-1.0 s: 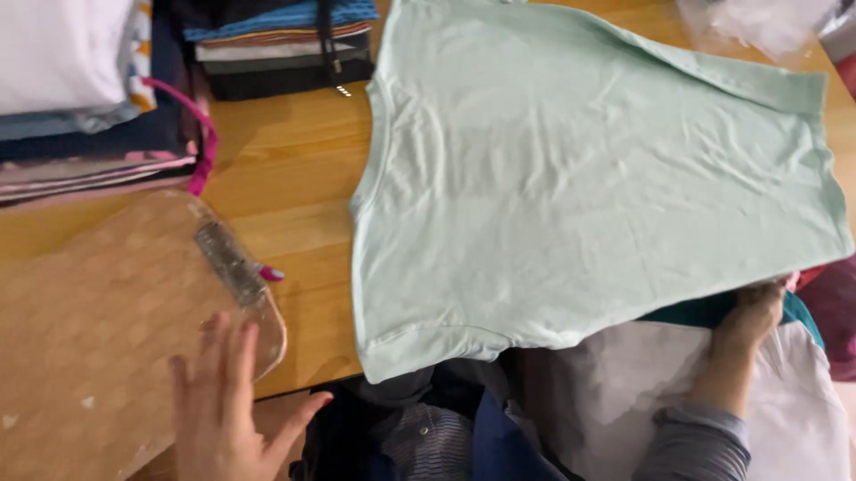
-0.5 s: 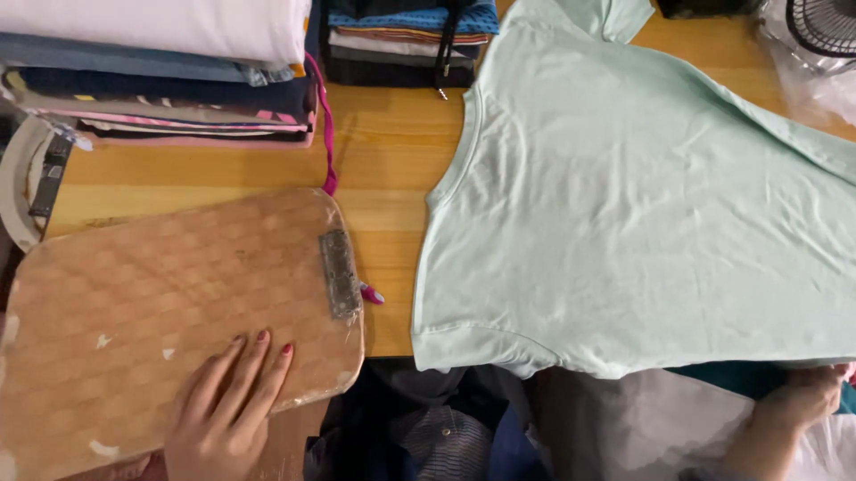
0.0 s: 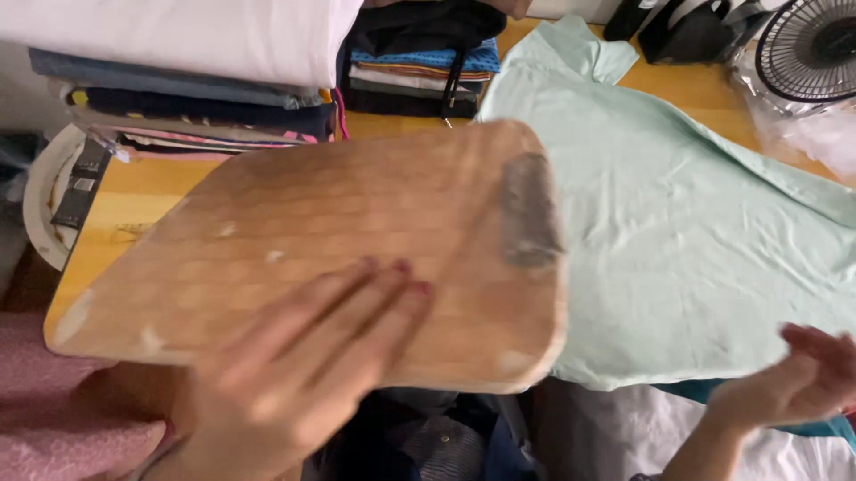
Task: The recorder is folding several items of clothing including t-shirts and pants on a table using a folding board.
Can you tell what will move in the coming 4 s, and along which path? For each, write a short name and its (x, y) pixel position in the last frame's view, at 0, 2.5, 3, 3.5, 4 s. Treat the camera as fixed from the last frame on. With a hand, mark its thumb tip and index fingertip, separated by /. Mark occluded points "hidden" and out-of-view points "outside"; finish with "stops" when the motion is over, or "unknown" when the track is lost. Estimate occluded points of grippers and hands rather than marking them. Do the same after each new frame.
mint green t-shirt: (655, 240) (655, 240) (655, 240) (655, 240) (694, 282)
brown plastic-wrapped folding board: (341, 261) (582, 233) (566, 213) stops
right hand: (806, 350)/(825, 325) (570, 148)/(585, 156) (672, 219)/(701, 184) (802, 403)/(799, 389) (793, 381)/(783, 355)

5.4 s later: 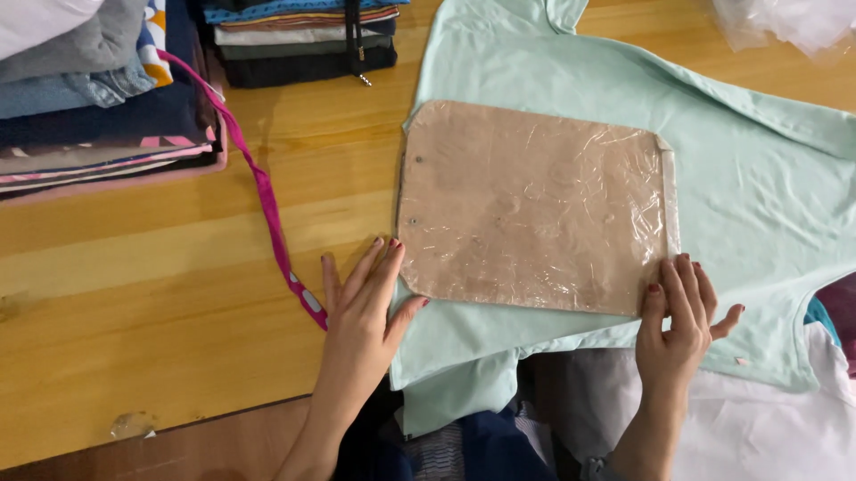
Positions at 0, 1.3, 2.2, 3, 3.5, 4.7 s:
mint green t-shirt: (682, 220) (682, 220) (682, 220) (691, 241) (722, 210) (669, 193)
brown plastic-wrapped folding board: (538, 211) (528, 219) (623, 141) stops
left hand: (425, 301)/(399, 247) (400, 293)/(385, 248) (389, 462)/(410, 447) (466, 452)/(468, 409) (459, 218)/(505, 213) (521, 186)/(512, 124)
right hand: (657, 288)/(663, 268) (650, 296)/(658, 273) (809, 360)/(834, 350) outside unknown

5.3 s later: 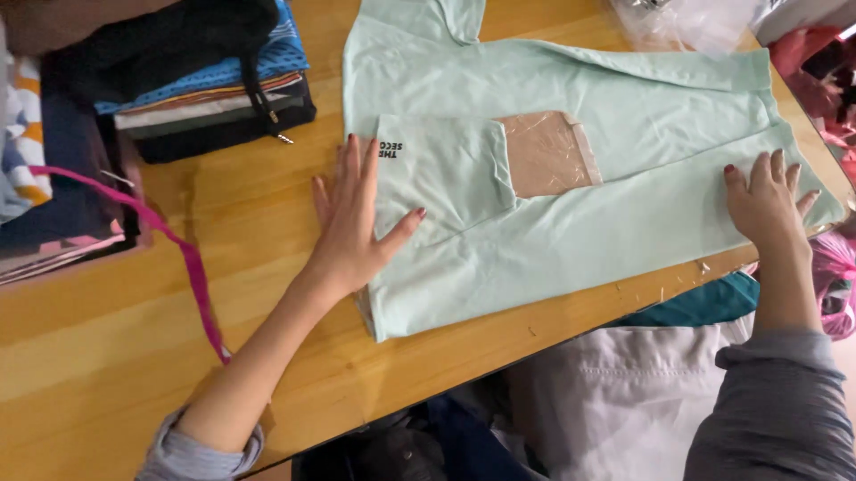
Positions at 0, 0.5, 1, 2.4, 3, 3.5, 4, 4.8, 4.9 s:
mint green t-shirt: (568, 207) (561, 206) (567, 203) (600, 198) (590, 209) (594, 207) (585, 223) (575, 225) (562, 245)
left hand: (423, 227)/(375, 148) (407, 333)/(340, 229) (403, 332)/(344, 231) (436, 323)/(449, 262) (392, 37)/(355, 38) (425, 173)/(426, 175) (424, 296)/(406, 301) (422, 314)/(399, 311) (419, 317)/(404, 306)
right hand: (724, 168)/(758, 145) (443, 183)/(407, 163) (404, 140)/(391, 140) (729, 201)/(741, 179) (722, 95)/(723, 83) (814, 135)/(804, 126) (738, 164)/(748, 137) (436, 217)/(454, 194) (465, 223)/(471, 203)

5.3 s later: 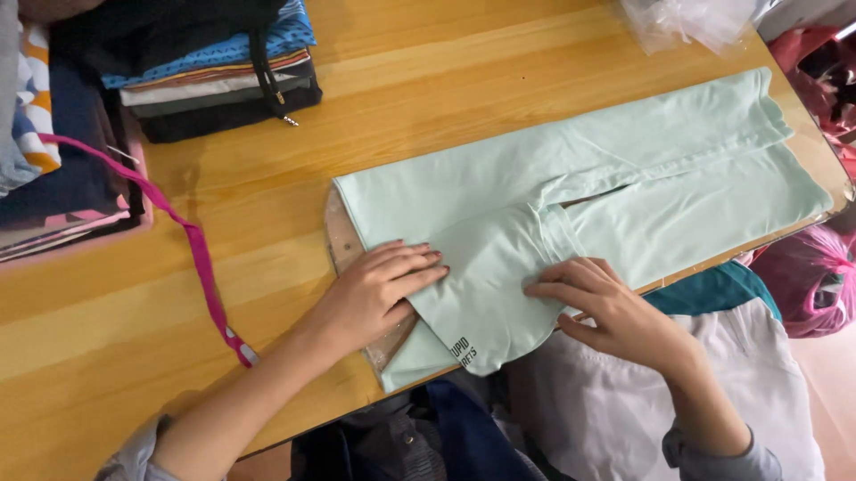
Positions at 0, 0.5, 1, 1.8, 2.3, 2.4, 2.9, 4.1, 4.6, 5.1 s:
mint green t-shirt: (575, 220) (574, 218) (582, 218) (571, 219) (595, 208) (565, 223) (493, 248) (475, 269) (478, 276) (505, 255)
brown plastic-wrapped folding board: (350, 247) (350, 247) (350, 247) (350, 247) (350, 247) (350, 247) (350, 247) (350, 247) (350, 247) (383, 304)
left hand: (411, 304)/(444, 263) (418, 216)/(406, 172) (533, 272)/(532, 191) (541, 299)/(554, 227) (539, 317)/(553, 244) (536, 322)/(549, 250) (499, 308)/(501, 283) (351, 219)/(334, 220) (338, 217)/(321, 214) (368, 287)/(363, 300)
right hand: (560, 320)/(535, 298) (568, 229)/(567, 223) (597, 167)/(610, 130) (762, 114)/(787, 116) (770, 127)/(805, 106) (630, 186)/(671, 147) (435, 280)/(435, 247) (544, 145)/(547, 130) (408, 327)/(385, 283) (622, 207)/(627, 209)

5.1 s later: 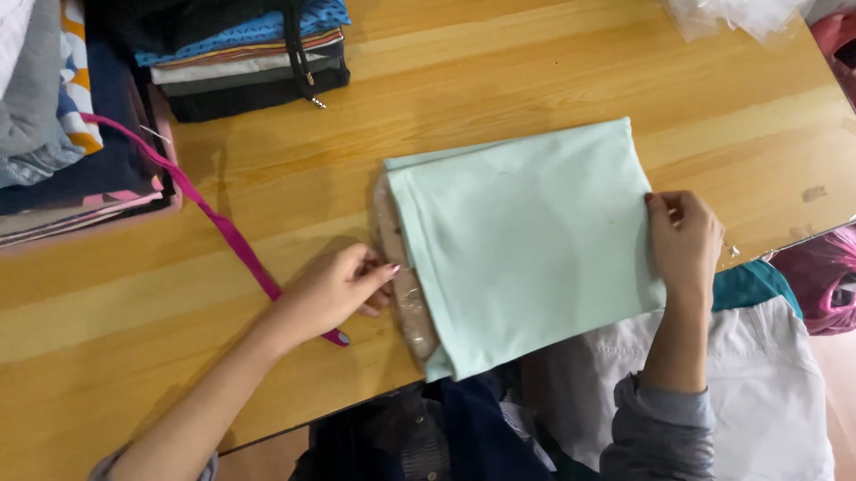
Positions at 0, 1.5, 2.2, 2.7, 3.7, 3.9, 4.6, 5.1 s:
mint green t-shirt: (528, 243) (561, 225) (661, 228) (487, 178) (492, 164) (492, 170) (492, 170) (486, 174)
brown plastic-wrapped folding board: (405, 287) (225, 309) stops
left hand: (393, 269)/(386, 282) (391, 201)/(383, 183) (429, 85)/(490, 94) (410, 29)/(407, 11) (467, 44)/(459, 6) (486, 81)/(467, 25) (484, 327)/(501, 259) (403, 268)/(360, 276)
right hand: (653, 199)/(658, 201) (473, 385)/(496, 286) (826, 252)/(785, 199) (611, 51)/(630, 66) (557, 61)/(558, 44) (522, 81)/(535, 46) (489, 164)/(481, 115) (568, 289)/(588, 276)

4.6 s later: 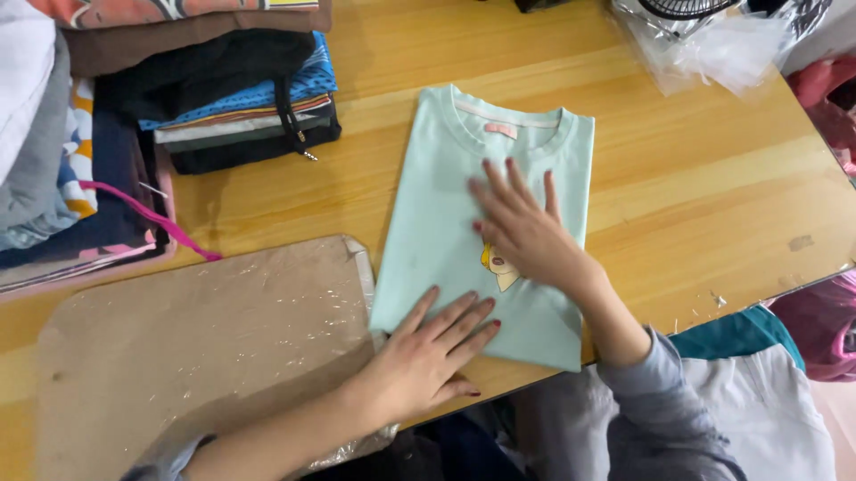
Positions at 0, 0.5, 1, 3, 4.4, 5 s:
mint green t-shirt: (484, 230) (481, 235) (468, 284) outside outside outside
left hand: (477, 394)/(495, 323) (396, 331)/(354, 336) (337, 368)/(330, 343) outside outside unknown
right hand: (483, 227)/(475, 179) (563, 353)/(584, 339) (530, 416)/(539, 384) outside outside outside

